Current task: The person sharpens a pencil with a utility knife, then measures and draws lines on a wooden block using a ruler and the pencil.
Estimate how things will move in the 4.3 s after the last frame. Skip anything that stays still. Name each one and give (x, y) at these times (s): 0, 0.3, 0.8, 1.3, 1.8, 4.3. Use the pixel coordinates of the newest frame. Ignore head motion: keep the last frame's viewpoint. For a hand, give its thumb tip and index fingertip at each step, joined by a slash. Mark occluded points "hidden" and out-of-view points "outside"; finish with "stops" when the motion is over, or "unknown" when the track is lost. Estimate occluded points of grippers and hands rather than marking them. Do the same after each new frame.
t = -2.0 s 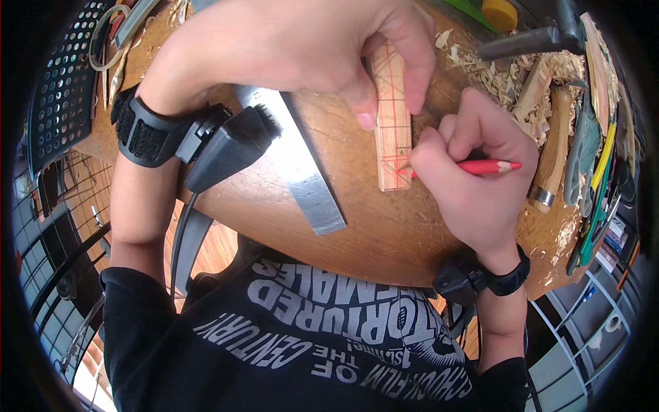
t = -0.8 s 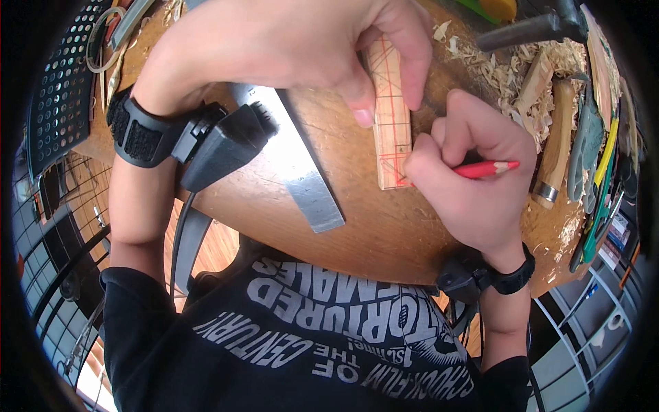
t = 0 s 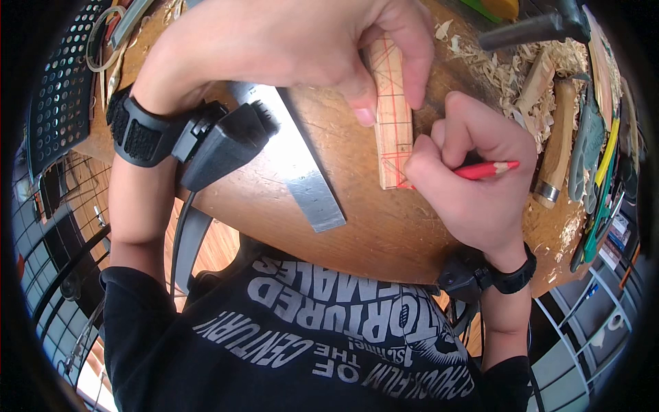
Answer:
red pencil: (459, 173) (459, 170) (468, 155) stops
right hand: (421, 139)/(467, 169) (419, 142)/(468, 171) (430, 115)/(479, 150) (431, 116)/(479, 151) (431, 116)/(480, 152) (433, 122)/(474, 150)

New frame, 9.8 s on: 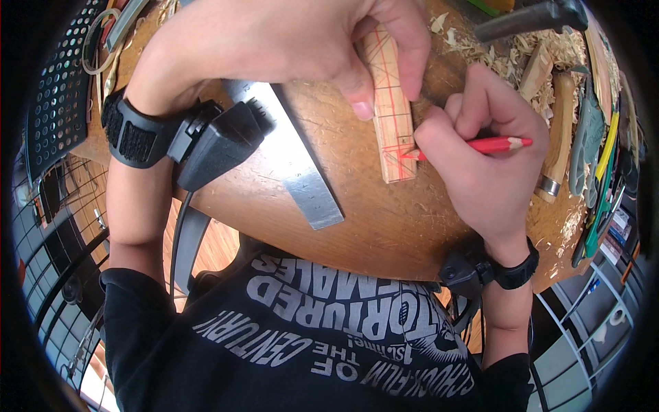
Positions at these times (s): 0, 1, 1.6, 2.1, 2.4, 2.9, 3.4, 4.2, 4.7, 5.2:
red pencil: (467, 147) (466, 153) (466, 150) (465, 158) (464, 160) (466, 159) (463, 161) (467, 157) (467, 155) (468, 151)
right hand: (431, 115)/(476, 142) (428, 124)/(472, 147) (430, 121)/(473, 147) (428, 128)/(474, 153) (426, 130)/(474, 157) (426, 129)/(473, 154) (426, 128)/(473, 158) (426, 129)/(471, 155) (427, 126)/(474, 155) (430, 124)/(474, 151)

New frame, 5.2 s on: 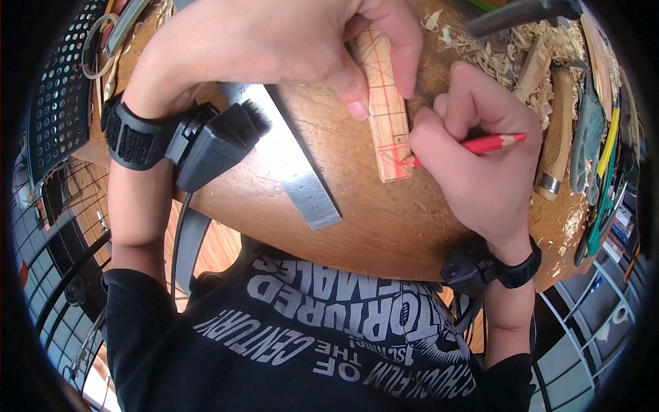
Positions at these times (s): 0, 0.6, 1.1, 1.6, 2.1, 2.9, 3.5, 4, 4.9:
red pencil: (463, 148) (460, 157) (460, 155) (464, 141) (464, 144) (462, 142) (526, 129) (513, 145) (497, 144)
left hand: (363, 109)/(420, 96) (364, 108)/(419, 97) (365, 111)/(421, 96) (369, 109)/(426, 94) (368, 109)/(420, 98) (363, 103)/(420, 95) (366, 110)/(395, 69) (380, 122)/(387, 79) (376, 126)/(370, 88)
right hand: (424, 121)/(469, 148) (420, 123)/(468, 151) (419, 128)/(467, 155) (422, 108)/(470, 138) (422, 110)/(470, 138) (423, 114)/(469, 138) (469, 80)/(507, 117) (470, 98)/(506, 131) (465, 105)/(504, 142)

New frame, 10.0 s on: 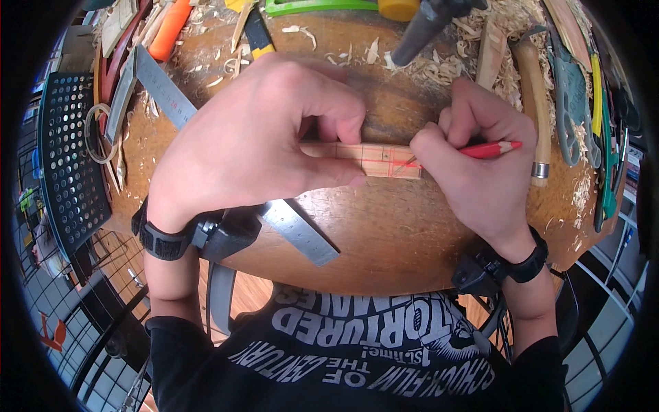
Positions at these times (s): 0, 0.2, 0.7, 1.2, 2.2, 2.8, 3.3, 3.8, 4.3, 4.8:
red pencil: (462, 153) (463, 152) (471, 152) (472, 149) (474, 147) stops
right hand: (429, 129)/(469, 150) (430, 129)/(470, 150) (436, 129)/(476, 148) (435, 128)/(475, 146) stops

